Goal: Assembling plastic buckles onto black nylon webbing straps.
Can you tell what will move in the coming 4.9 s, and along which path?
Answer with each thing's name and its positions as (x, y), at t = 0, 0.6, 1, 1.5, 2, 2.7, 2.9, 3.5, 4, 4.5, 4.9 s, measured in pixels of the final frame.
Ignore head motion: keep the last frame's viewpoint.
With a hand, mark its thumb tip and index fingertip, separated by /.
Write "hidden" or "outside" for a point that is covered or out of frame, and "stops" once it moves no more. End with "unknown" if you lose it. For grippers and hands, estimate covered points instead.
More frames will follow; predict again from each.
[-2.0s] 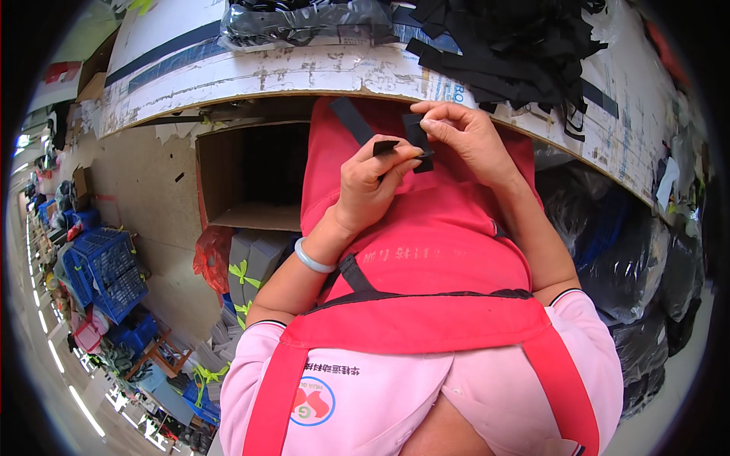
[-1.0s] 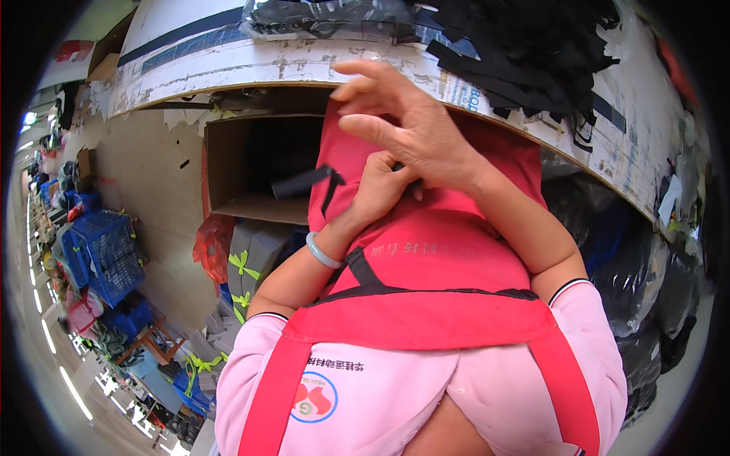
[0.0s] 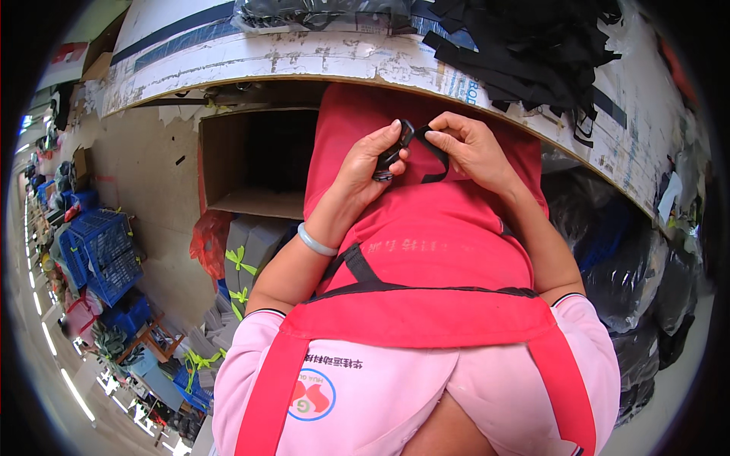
black nylon webbing strap: (438, 155) (434, 161) (430, 158) (431, 151) (419, 129) (414, 133) (419, 147) (429, 117) hidden hidden hidden
black plastic buckle: (405, 132) (410, 140) (413, 137) (411, 127) (409, 114) (418, 125) (423, 140) (421, 139) hidden hidden hidden
black plastic buckle: (389, 156) (394, 160) (393, 156) (395, 154) hidden hidden hidden hidden (397, 149) (406, 149) (422, 136)
left hand: (393, 123)/(404, 132) (401, 125)/(409, 137) (402, 124)/(409, 137) (402, 122)/(412, 128) (406, 116)/(408, 113) (407, 133)/(412, 120) (413, 145)/(422, 134) (405, 149)/(408, 132) (389, 135)/(389, 102) (401, 136)/(407, 149) (411, 133)/(415, 142)
right hand: (430, 136)/(428, 137) (426, 144)/(419, 145) (423, 138)/(415, 122) (423, 132)/(418, 128) (428, 128)/(430, 133) (429, 119)/(420, 121) (431, 127)/(427, 138) (446, 92)/(451, 89) (405, 136)/(403, 142) (426, 140)/(422, 131) (477, 57)/(474, 46)

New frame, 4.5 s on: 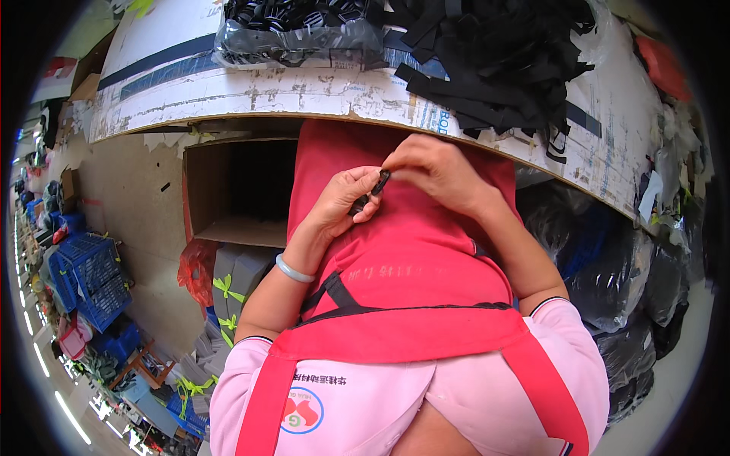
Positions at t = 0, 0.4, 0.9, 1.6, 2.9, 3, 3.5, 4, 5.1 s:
black nylon webbing strap: hidden (434, 87) (419, 190) (420, 178) (393, 173) (392, 173) (385, 177) (390, 185) hidden
black plastic buckle: (380, 181) (395, 167) (383, 147) (389, 152) (391, 150) (390, 150) (388, 157) (397, 173) hidden
black plastic buckle: (359, 204) (368, 199) hidden hidden hidden hidden hidden hidden (383, 174)
left hand: (375, 169)/(381, 180) (385, 165)/(389, 172) (379, 158)/(383, 156) (384, 167)/(382, 160) (384, 162)/(386, 149) (383, 163)/(385, 150) (379, 170)/(385, 158) (386, 183)/(395, 171) (388, 174)/(389, 155)
right hand: (399, 172)/(395, 163) (446, 84)/(443, 73) (397, 159)/(402, 166) (407, 144)/(403, 153) (398, 156)/(400, 163) (400, 155)/(401, 158) (401, 161)/(393, 147) (398, 162)/(394, 161) (424, 81)/(425, 71)

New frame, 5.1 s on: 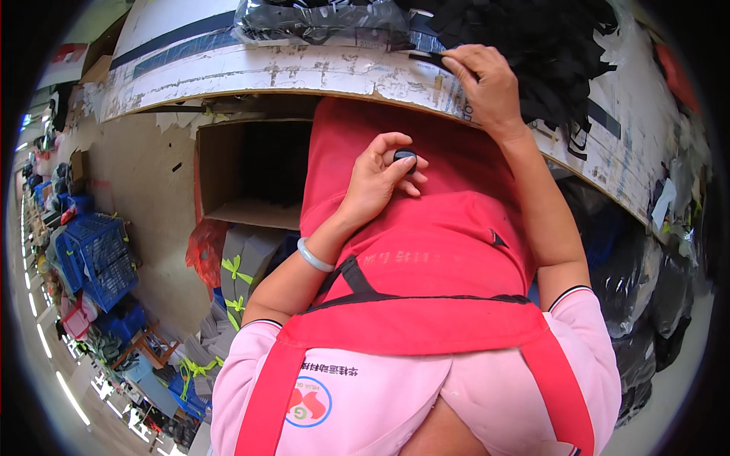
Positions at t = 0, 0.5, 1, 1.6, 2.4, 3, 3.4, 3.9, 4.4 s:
black nylon webbing strap: hidden hidden (441, 188) (434, 171) (414, 166) (403, 136) (414, 160) (407, 155) hidden
black plastic buckle: (404, 157) (399, 152) (402, 141) (399, 137) (399, 140) (408, 131) (418, 145) (408, 161) hidden
left hand: (409, 158)/(410, 139) (410, 155)/(405, 151) (404, 155)/(407, 149) (398, 157)/(398, 150) (393, 143)/(396, 138) (400, 144)/(402, 128) (406, 156)/(413, 143) (397, 169)/(402, 157) (256, 257)/(265, 232)
right hand: (449, 67)/(450, 56) (478, 56)/(478, 43) (418, 148)/(420, 157) (415, 133)/(409, 137) (416, 153)/(419, 161) (416, 140)/(412, 134) (424, 134)/(421, 142) (411, 136)/(414, 127) (394, 163)/(390, 163)

